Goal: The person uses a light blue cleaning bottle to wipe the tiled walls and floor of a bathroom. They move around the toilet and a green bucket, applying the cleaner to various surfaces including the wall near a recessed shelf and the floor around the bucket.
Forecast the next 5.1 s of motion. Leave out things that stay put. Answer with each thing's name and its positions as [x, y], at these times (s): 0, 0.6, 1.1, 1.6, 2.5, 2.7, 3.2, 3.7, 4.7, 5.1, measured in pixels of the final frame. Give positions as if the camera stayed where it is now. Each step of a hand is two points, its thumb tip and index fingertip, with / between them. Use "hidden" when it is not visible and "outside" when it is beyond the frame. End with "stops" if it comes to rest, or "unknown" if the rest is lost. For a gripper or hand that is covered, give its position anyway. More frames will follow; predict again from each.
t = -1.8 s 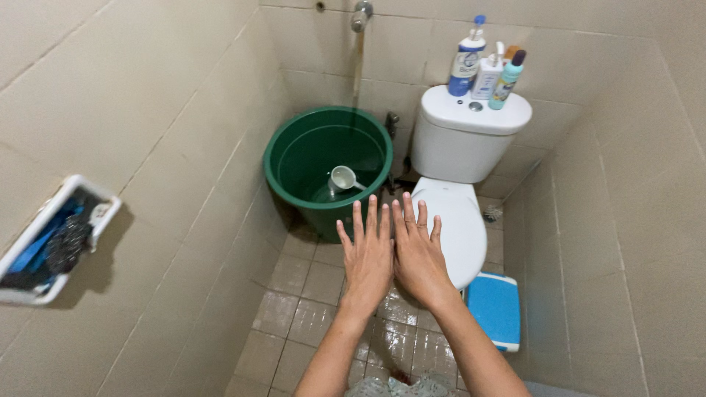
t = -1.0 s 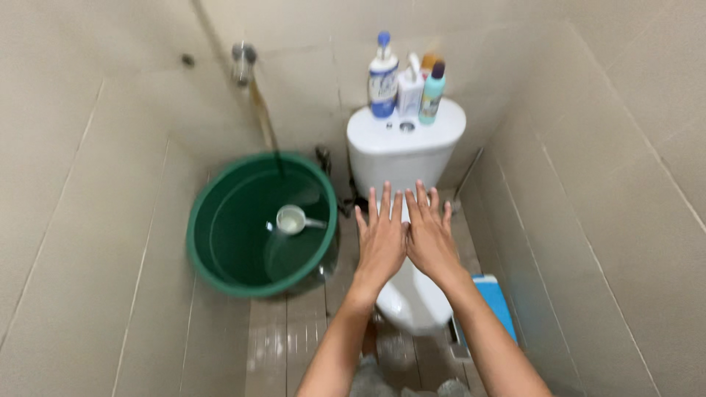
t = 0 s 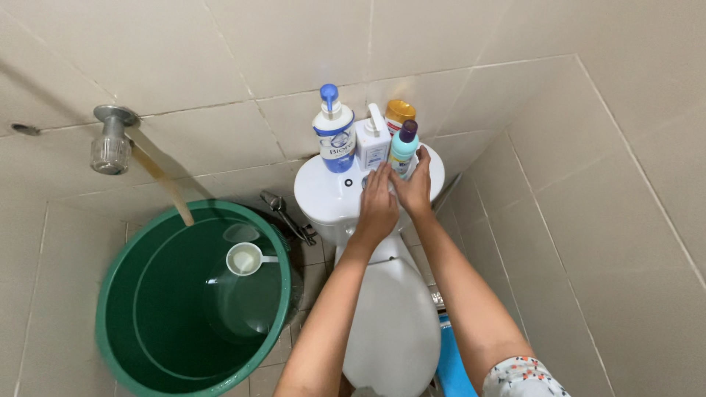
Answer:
light blue cleaner bottle: [402, 157] [402, 187] [399, 230] [408, 242] [417, 254] [414, 250] [404, 248] [390, 249] [357, 257] [361, 253]
dark purple bottle cap: [408, 130] [396, 161] [392, 213] [399, 227] [415, 240] [410, 236] [401, 238] [384, 232] [339, 236] [346, 229]
left hand: [388, 193]/[388, 162] [397, 169]/[394, 144] [393, 212]/[394, 194] [405, 223]/[392, 207] [413, 237]/[411, 210] [421, 239]/[386, 213] [416, 238]/[389, 209] [390, 221]/[373, 201] [367, 223]/[320, 200] [358, 218]/[339, 196]
right hand: [389, 169]/[424, 147] [389, 194]/[401, 167] [387, 239]/[398, 210] [395, 250]/[409, 223] [405, 257]/[419, 230] [406, 257]/[417, 230] [395, 252]/[407, 225] [378, 252]/[390, 220] [348, 257]/[359, 224] [352, 257]/[364, 225]

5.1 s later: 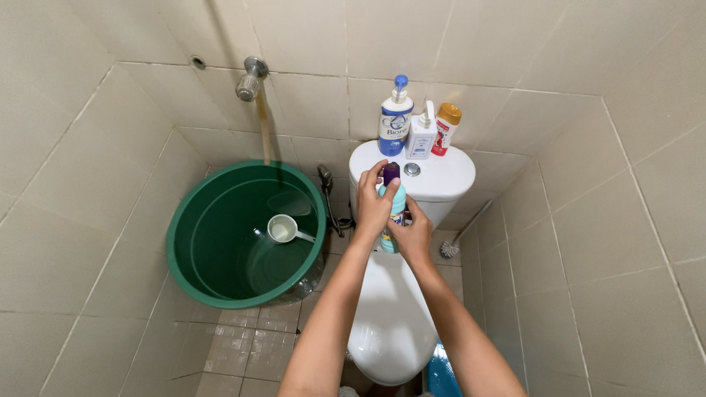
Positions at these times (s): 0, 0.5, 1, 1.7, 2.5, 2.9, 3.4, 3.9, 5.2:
light blue cleaner bottle: [393, 214] [399, 214] [401, 215] [404, 217] [410, 217] [433, 221] [438, 219] [416, 226] [161, 391]
dark purple bottle cap: [392, 173] [399, 174] [401, 173] [406, 173] [402, 163] [413, 180] [428, 171] [428, 171] hidden
left hand: [398, 183]/[387, 163] [403, 188]/[391, 164] [405, 182]/[392, 167] [407, 186]/[393, 168] [407, 177]/[392, 161] [413, 196]/[407, 180] [409, 193]/[405, 173] [409, 227]/[408, 214] [153, 392]/[148, 396]
right hand: [384, 215]/[400, 193] [390, 216]/[405, 194] [392, 217]/[407, 195] [394, 215]/[412, 195] [396, 218]/[415, 201] [419, 221]/[438, 209] [424, 218]/[440, 211] [409, 229]/[421, 214] outside/[160, 370]

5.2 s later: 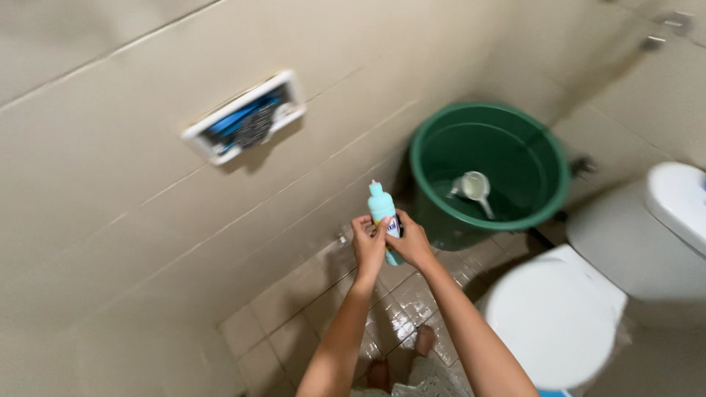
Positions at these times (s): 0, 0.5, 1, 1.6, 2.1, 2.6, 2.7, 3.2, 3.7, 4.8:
light blue cleaner bottle: [386, 222] [264, 231] [210, 247] [282, 182] [324, 131] [298, 179] [272, 201] [157, 247] [209, 234] [330, 180]
left hand: [388, 218]/[371, 217] [261, 229]/[255, 234] [203, 245]/[202, 254] [273, 180]/[270, 185] [317, 139]/[315, 133] [303, 190]/[297, 187] [282, 214]/[276, 211] [164, 263]/[165, 258] [221, 246]/[220, 243] [317, 211]/[317, 203]
right hand: [382, 232]/[393, 210] [264, 240]/[268, 215] [208, 255]/[210, 232] [272, 185]/[287, 171] [313, 135]/[333, 123] [291, 186]/[304, 167] [266, 211]/[280, 188] [142, 260]/[158, 236] [200, 245]/[216, 223] [318, 189]/[339, 176]

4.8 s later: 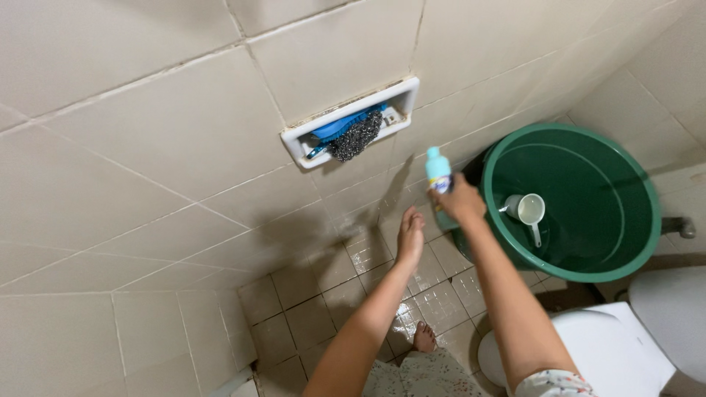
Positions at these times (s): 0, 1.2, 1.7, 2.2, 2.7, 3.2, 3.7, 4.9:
light blue cleaner bottle: [441, 186] [455, 174] [449, 194] [458, 173] [554, 99] [457, 162] [387, 223] [531, 311]
left hand: [417, 217]/[414, 206] [446, 189]/[439, 177] [436, 206]/[434, 199] [447, 189]/[443, 175] [525, 157]/[510, 123] [439, 201]/[433, 182] [381, 228]/[376, 227] [523, 320]/[518, 296]
right hand: [426, 194]/[451, 183] [443, 181]/[468, 166] [437, 201]/[460, 191] [445, 180]/[467, 168] [531, 112]/[567, 87] [446, 173]/[472, 151] [382, 231]/[394, 213] [524, 306]/[548, 315]

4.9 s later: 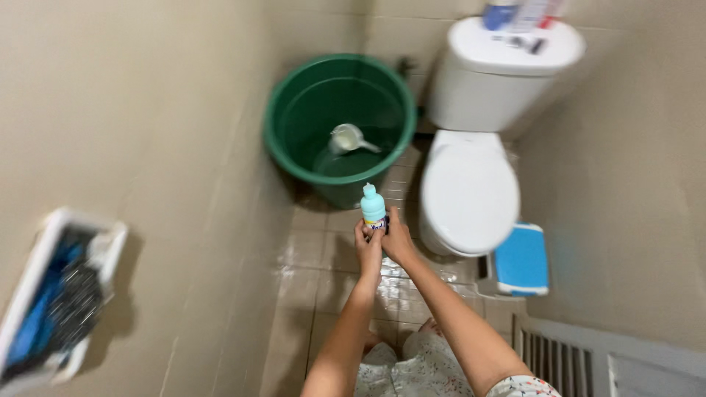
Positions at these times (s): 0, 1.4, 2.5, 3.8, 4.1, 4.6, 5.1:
light blue cleaner bottle: [376, 219] outside [672, 31] [615, 239] [624, 265] [603, 242] [601, 187]
left hand: [381, 229]/[366, 218] [686, 214]/[685, 191] [626, 59]/[617, 45] [604, 244]/[601, 230] [618, 268]/[613, 254] [589, 250]/[584, 239] [582, 206]/[584, 190]
right hand: [365, 229]/[384, 209] outside/[702, 210] [681, 11]/[658, 34] [602, 234]/[608, 249] [610, 259]/[612, 276] [594, 235]/[594, 249] [595, 178]/[597, 193]

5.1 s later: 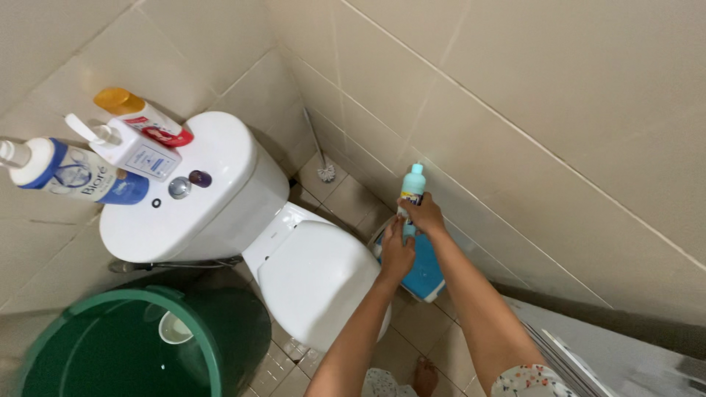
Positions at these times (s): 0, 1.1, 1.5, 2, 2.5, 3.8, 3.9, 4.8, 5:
light blue cleaner bottle: [411, 198] [412, 168] [466, 222] [368, 319] [288, 383] outside outside [296, 318] [291, 295]
left hand: [409, 237]/[400, 216] [395, 220]/[388, 187] [432, 281]/[429, 251] [362, 336]/[350, 321] outside/[277, 392] outside outside [316, 350]/[294, 344] [317, 347]/[296, 339]
right hand: [398, 199]/[415, 200] [399, 169]/[415, 166] [459, 217]/[469, 217] [362, 331]/[372, 307] outside/[291, 368] outside/[269, 378] outside/[272, 377] [295, 331]/[293, 306] [291, 310]/[289, 283]

